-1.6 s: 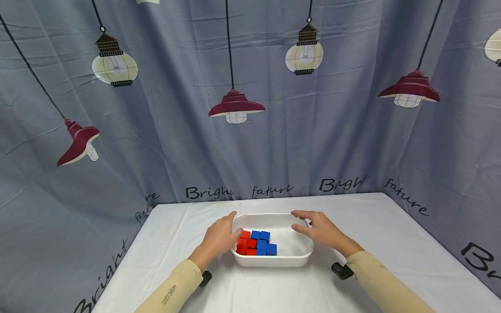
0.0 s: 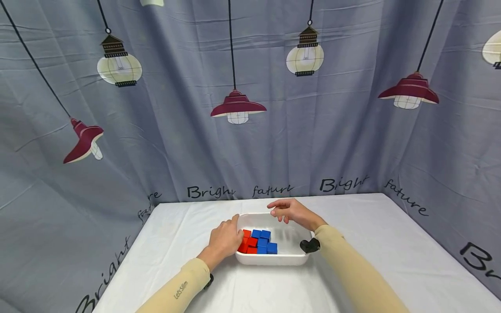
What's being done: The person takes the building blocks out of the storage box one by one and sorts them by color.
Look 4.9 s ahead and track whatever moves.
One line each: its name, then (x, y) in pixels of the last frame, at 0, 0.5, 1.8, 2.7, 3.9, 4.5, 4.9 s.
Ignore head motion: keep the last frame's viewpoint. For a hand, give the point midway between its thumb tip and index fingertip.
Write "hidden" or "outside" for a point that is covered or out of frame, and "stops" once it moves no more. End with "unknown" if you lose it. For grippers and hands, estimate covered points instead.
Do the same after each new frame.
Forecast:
blue cube block: (266, 235) (266, 235) (265, 234) (266, 234) (271, 229) (279, 216) (293, 206)
right hand: (275, 210) (273, 218) (271, 232) (273, 234) (276, 227) (285, 215) (299, 204)

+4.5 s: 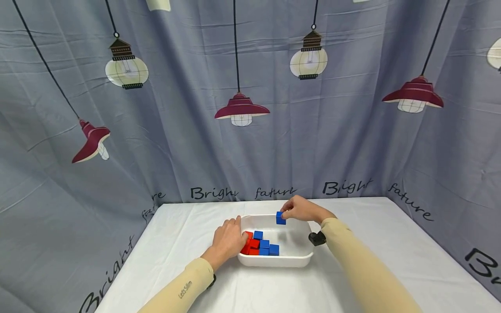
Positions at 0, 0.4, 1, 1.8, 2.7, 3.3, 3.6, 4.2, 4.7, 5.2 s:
blue cube block: (281, 218) (296, 209) (312, 210) (317, 226) stops
right hand: (287, 217) (302, 206) (319, 210) (325, 223) (324, 227) (323, 228) (322, 227) (322, 215) (312, 210) (302, 212)

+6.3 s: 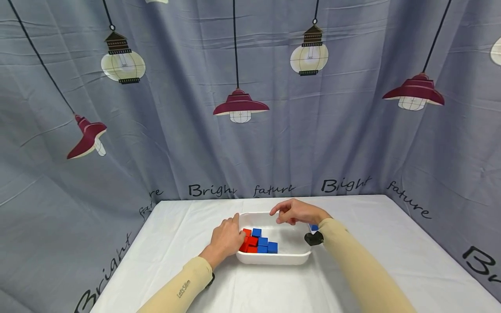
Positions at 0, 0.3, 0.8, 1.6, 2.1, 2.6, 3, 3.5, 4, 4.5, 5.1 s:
blue cube block: (272, 248) (272, 248) (272, 248) (272, 248) (272, 245) (272, 246) (272, 243) (270, 237) stops
right hand: (280, 218) (279, 224) (277, 234) (278, 241) (278, 238) (278, 240) (279, 240) (276, 235) (275, 236) (276, 236) (276, 232)

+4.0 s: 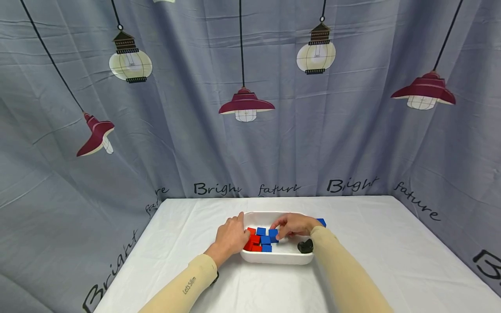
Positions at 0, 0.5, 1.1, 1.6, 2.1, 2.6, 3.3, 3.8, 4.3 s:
blue cube block: (274, 236) (274, 236) (274, 234) (276, 221) (290, 211) (307, 209) (329, 215) (330, 223) (328, 224)
right hand: (280, 235) (280, 236) (280, 232) (282, 220) (295, 210) (315, 208) (335, 213) (337, 222) (335, 224)

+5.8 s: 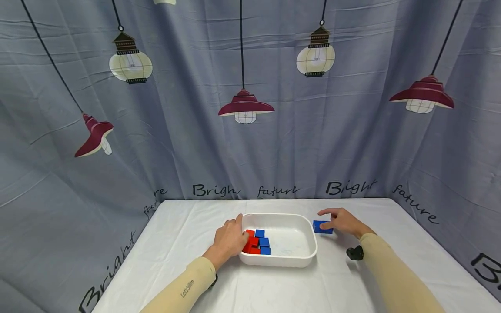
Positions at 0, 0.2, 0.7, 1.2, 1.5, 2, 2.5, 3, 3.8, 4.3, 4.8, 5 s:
blue cube block: (260, 234) (260, 234) (260, 234) (260, 234) (260, 234) (260, 234) (260, 234) (260, 234) (260, 233) (262, 232) (265, 229) (269, 225)
right hand: (325, 221) (320, 217) (304, 212) (286, 213) (280, 216) (272, 222) (269, 230) (268, 233) (268, 232) (269, 233) (272, 228) (275, 223)

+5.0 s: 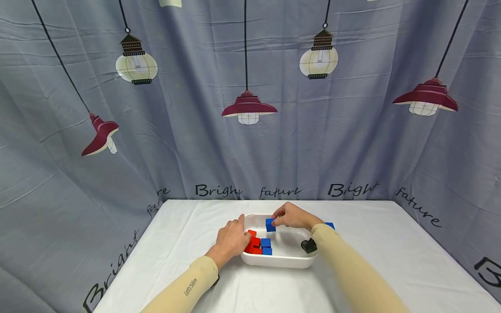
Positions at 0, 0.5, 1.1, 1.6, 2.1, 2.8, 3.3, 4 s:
blue cube block: (271, 225) (282, 219) (304, 213) (322, 213) (334, 215) (341, 224) (340, 229) (338, 228)
right hand: (277, 224) (290, 217) (311, 211) (330, 211) (342, 213) (351, 223) (349, 226) (347, 228)

